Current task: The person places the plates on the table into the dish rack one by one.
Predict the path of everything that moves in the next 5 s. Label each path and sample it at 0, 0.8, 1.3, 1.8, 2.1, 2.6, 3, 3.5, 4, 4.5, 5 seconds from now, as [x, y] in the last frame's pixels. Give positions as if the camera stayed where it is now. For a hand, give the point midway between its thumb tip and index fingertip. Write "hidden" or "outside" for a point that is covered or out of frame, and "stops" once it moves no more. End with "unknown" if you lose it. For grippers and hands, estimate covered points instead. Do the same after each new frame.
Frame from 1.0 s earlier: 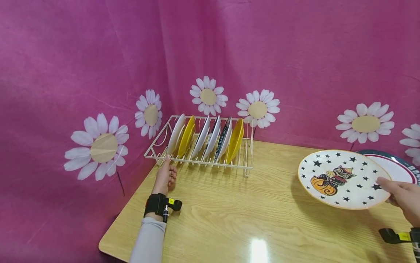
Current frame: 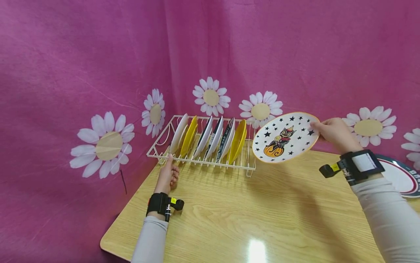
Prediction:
cream plate with owl and black stars: [286, 137] [259, 129] [253, 136] [251, 136] [250, 140] [246, 142] [245, 143] [246, 143] [248, 140] [243, 142] [238, 140]
right hand: [310, 131] [274, 111] [262, 116] [261, 116] [258, 117] [255, 121] [255, 121] [255, 124] [258, 127] [246, 128] [239, 134]

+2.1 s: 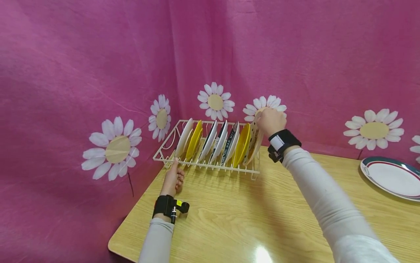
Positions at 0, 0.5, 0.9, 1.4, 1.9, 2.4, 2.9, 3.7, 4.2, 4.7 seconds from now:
cream plate with owl and black stars: [254, 142] [250, 145] [250, 146] [250, 146] [253, 143] [247, 145] [243, 143] [245, 143] stops
right hand: [262, 120] [258, 124] [259, 124] [259, 127] [262, 130] [250, 132] [243, 137] [246, 140] [251, 137] [298, 130]

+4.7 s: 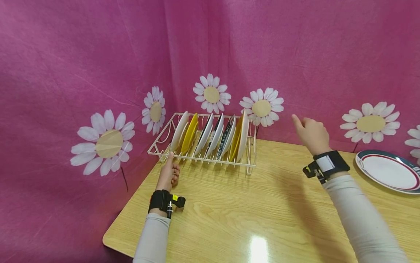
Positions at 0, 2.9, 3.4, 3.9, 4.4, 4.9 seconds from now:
white plate with teal and red rim: [389, 172] hidden hidden hidden [308, 121] [275, 122]

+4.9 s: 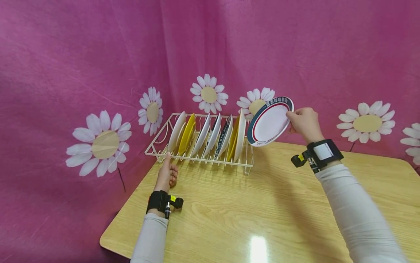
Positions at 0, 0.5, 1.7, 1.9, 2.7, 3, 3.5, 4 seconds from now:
white plate with teal and red rim: [270, 122] [256, 128] [246, 141] stops
right hand: [289, 120] [270, 118] [251, 128] [251, 128] [249, 132] [249, 135] [264, 139] [316, 148]

